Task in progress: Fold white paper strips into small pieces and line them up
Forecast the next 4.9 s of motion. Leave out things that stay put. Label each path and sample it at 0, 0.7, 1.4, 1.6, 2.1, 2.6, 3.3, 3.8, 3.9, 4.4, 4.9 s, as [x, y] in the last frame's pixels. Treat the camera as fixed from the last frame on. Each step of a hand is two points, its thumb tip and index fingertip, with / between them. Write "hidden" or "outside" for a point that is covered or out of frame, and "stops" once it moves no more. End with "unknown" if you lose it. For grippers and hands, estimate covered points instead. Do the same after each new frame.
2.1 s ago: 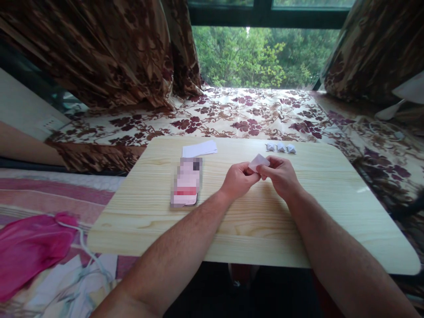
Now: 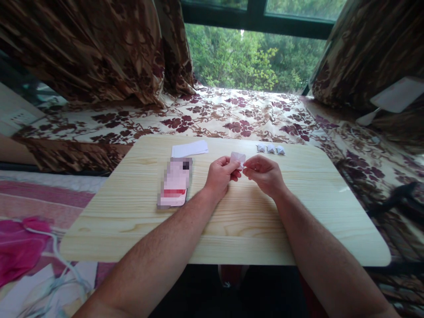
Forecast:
left hand: [243, 162]/[238, 165] [247, 166]/[242, 165] [245, 161]/[242, 163] [245, 165]/[241, 165] [245, 168]/[242, 166] [250, 167]/[244, 166] [250, 165]/[244, 168] stops
right hand: [243, 170]/[246, 167] [242, 169]/[245, 169] [246, 167]/[246, 169] [246, 168]/[245, 170] [246, 168]/[245, 170] [247, 165]/[248, 166] stops

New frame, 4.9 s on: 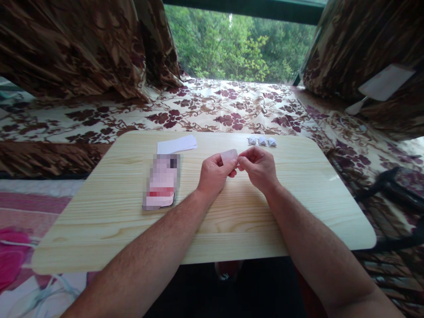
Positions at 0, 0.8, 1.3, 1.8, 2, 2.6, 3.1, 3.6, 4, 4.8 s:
left hand: [241, 161]/[237, 163] [236, 160]/[233, 162] [236, 159]/[234, 162] [237, 159]/[235, 161] [236, 160]/[234, 163] [233, 159]/[232, 165] [234, 161]/[233, 166] [233, 160]/[233, 166] [236, 161]/[234, 162] [232, 159]/[232, 164]

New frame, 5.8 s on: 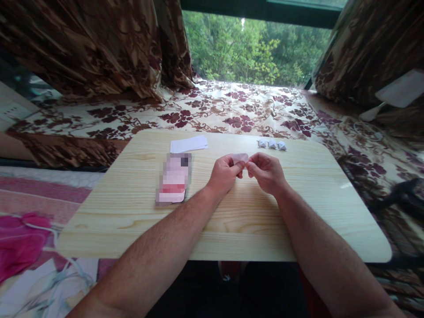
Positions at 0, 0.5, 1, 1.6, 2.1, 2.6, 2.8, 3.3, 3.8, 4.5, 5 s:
left hand: [247, 162]/[245, 166] [248, 160]/[244, 163] [244, 158]/[240, 162] [248, 161]/[244, 164] [246, 158]/[239, 166] [245, 157]/[237, 164] [241, 155]/[235, 158] [247, 160]/[242, 161] [244, 159]/[241, 164] [244, 162]/[242, 165] [244, 163]/[242, 168]
right hand: [246, 164]/[250, 168] [249, 160]/[250, 165] [245, 163]/[249, 166] [245, 165]/[253, 171] [242, 165]/[246, 170] [247, 160]/[248, 165] [249, 160]/[252, 159] [247, 160]/[249, 158] [249, 161]/[246, 159] [246, 163]/[246, 161] [248, 163]/[245, 162]

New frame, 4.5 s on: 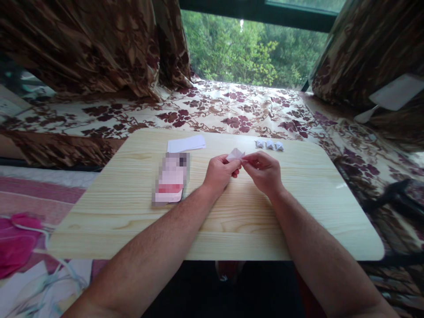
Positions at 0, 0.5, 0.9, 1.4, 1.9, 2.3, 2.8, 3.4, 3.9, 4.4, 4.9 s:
right hand: [243, 163]/[243, 161] [245, 163]/[242, 162] [245, 165]/[240, 165] [244, 166]/[239, 166] [244, 166]/[239, 167] [247, 157]/[248, 164] [242, 164]/[245, 168] [242, 164]/[246, 169] [242, 166]/[244, 170] [243, 163]/[245, 167] [245, 163]/[247, 166]

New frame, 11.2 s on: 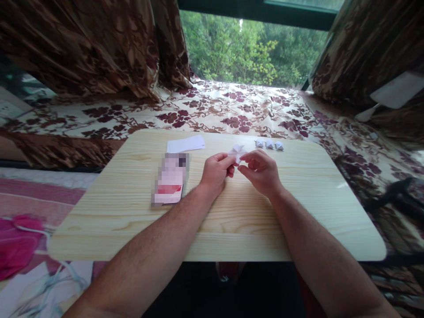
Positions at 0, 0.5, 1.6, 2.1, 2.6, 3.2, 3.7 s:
left hand: [239, 158]/[235, 163] [239, 162]/[236, 165] [240, 162]/[240, 168] stops
right hand: [240, 166]/[241, 160] [239, 165]/[242, 163] [247, 159]/[240, 161] stops

